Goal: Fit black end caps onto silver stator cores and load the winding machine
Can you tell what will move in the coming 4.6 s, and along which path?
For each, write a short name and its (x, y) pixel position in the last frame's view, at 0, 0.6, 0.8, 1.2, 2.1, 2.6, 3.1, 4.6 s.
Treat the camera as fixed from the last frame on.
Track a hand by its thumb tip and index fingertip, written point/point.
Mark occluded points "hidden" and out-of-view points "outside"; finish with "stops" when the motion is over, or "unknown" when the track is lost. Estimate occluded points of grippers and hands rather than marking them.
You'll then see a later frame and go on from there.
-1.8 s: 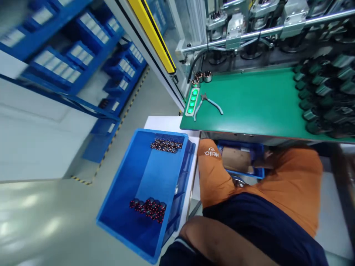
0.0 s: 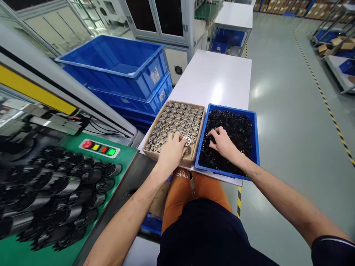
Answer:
handful of black end caps: (213, 137) (197, 125) (195, 127) (193, 126) (193, 129) (195, 127) (194, 125) (192, 125)
left hand: (184, 147)/(187, 147) (178, 119)/(184, 126) (180, 122)/(184, 132) (176, 122)/(185, 130) (185, 125)/(186, 128) (178, 124)/(185, 125) (176, 123)/(182, 130) (168, 125)/(178, 132)
right hand: (208, 142)/(208, 136) (188, 125)/(191, 117) (186, 130)/(188, 122) (186, 123)/(187, 121) (183, 133)/(187, 131) (187, 130)/(188, 127) (184, 128)/(188, 127) (190, 122)/(187, 129)

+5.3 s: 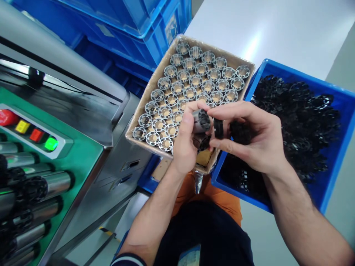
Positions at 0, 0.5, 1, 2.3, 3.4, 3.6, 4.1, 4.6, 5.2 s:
silver stator core: (200, 122) (205, 125) (194, 97) (204, 81) stops
silver stator core: (201, 141) (203, 143) hidden (195, 122) (197, 125) (201, 127) (178, 128) (197, 119) (205, 126)
handful of black end caps: (234, 131) (231, 128) (282, 106) (216, 122) (210, 126) (212, 127) (219, 122) (212, 123) (213, 126)
left hand: (180, 110)/(208, 116) (197, 110)/(216, 106) (214, 99)/(203, 87) (182, 104)/(202, 106) (197, 117)/(211, 110) (189, 113)/(216, 112) (151, 104)/(190, 121) (175, 107)/(209, 112) (201, 118)/(219, 108)
right hand: (206, 146)/(210, 115) (208, 138)/(213, 112) (296, 64)/(262, 90) (206, 139)/(207, 108) (205, 141)/(206, 117) (205, 142)/(206, 117) (208, 140)/(217, 108) (205, 141)/(213, 114) (208, 140)/(214, 120)

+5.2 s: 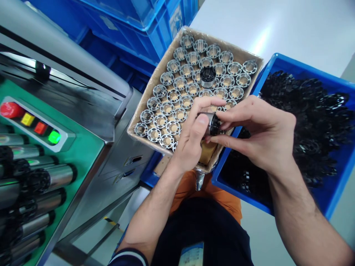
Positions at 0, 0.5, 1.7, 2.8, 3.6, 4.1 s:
silver stator core: (208, 124) (184, 70) (190, 68) stops
silver stator core: hidden hidden (200, 153) (162, 215) (204, 126) (197, 125)
silver stator core: hidden hidden (183, 139) (164, 199) hidden hidden
handful of black end caps: hidden hidden (279, 107) (283, 115) (240, 123) (238, 132)
left hand: (204, 115)/(223, 105) (205, 71)/(196, 63) (199, 152)/(200, 141) (160, 205)/(173, 190) (231, 129)/(226, 118) (215, 122)/(212, 121)
right hand: (210, 138)/(217, 117) (277, 106)/(304, 74) (263, 129)/(272, 101) (258, 121)/(265, 108) (231, 128)/(218, 99) (224, 133)/(218, 126)

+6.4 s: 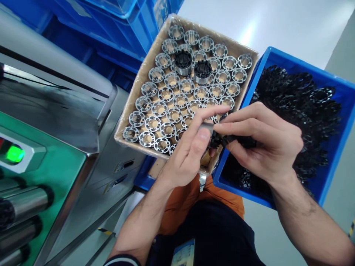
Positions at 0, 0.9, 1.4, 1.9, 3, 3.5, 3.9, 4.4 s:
silver stator core: (206, 133) (195, 136) (188, 139) (195, 129) (202, 47) (224, 75) stops
silver stator core: hidden hidden hidden (201, 149) (188, 78) (200, 107) (210, 131) (205, 124)
handful of black end caps: (232, 140) (234, 140) (227, 136) (230, 133) (254, 123) (268, 111) (252, 124) (216, 122)
left hand: (216, 138)/(225, 113) (229, 151)/(216, 137) (218, 147)/(208, 136) (193, 135)/(208, 120) (241, 67)/(210, 26) (256, 79)/(232, 61) (203, 93)/(217, 127) (204, 107)/(214, 109)
right hand: (227, 133)/(210, 136) (221, 152)/(209, 149) (222, 142)/(215, 110) (219, 130)/(220, 120) (240, 120)/(262, 114) (250, 108)/(268, 100) (232, 121)/(242, 112) (214, 138)/(217, 111)

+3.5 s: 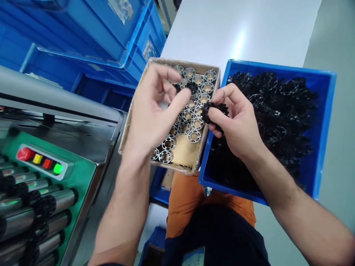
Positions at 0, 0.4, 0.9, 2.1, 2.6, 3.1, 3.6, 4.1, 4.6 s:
silver stator core: (164, 120) (174, 136) (170, 131) hidden (171, 133) (176, 135) (169, 137) (180, 74) (178, 79)
handful of black end caps: (215, 113) (199, 125) (176, 129) (180, 132) (184, 133) (182, 134) (176, 135) hidden hidden
handful of black end caps: hidden hidden hidden hidden hidden hidden hidden (250, 105) (262, 109)
left hand: (196, 93)/(182, 83) (153, 111)/(186, 132) (162, 120)/(179, 119) unknown
right hand: (199, 114)/(214, 105) (181, 126)/(191, 118) (179, 141)/(174, 121) (173, 138)/(175, 123) (172, 138)/(183, 122) (181, 130)/(178, 122) (181, 132)/(168, 131) (235, 117)/(243, 99) (245, 119)/(252, 107)

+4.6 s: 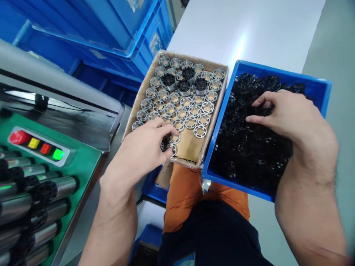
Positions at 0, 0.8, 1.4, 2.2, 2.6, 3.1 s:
silver stator core: (171, 150) (181, 138) (186, 129) (189, 131) (189, 132) (192, 133)
silver stator core: (166, 139) (183, 120) (188, 144) (190, 145) (189, 148) (190, 148)
handful of black end caps: (263, 111) (261, 109) (203, 131) (205, 131) stops
left hand: (169, 146)/(176, 137) (183, 113)/(188, 117) (182, 116)/(198, 109) (185, 117)/(202, 121) (184, 118)/(204, 121) (187, 122)/(206, 125)
right hand: (247, 119)/(254, 108) (241, 121)/(243, 98) (189, 140)/(192, 119) (192, 140)/(192, 126) (191, 143)/(192, 126) (196, 142)/(197, 128)

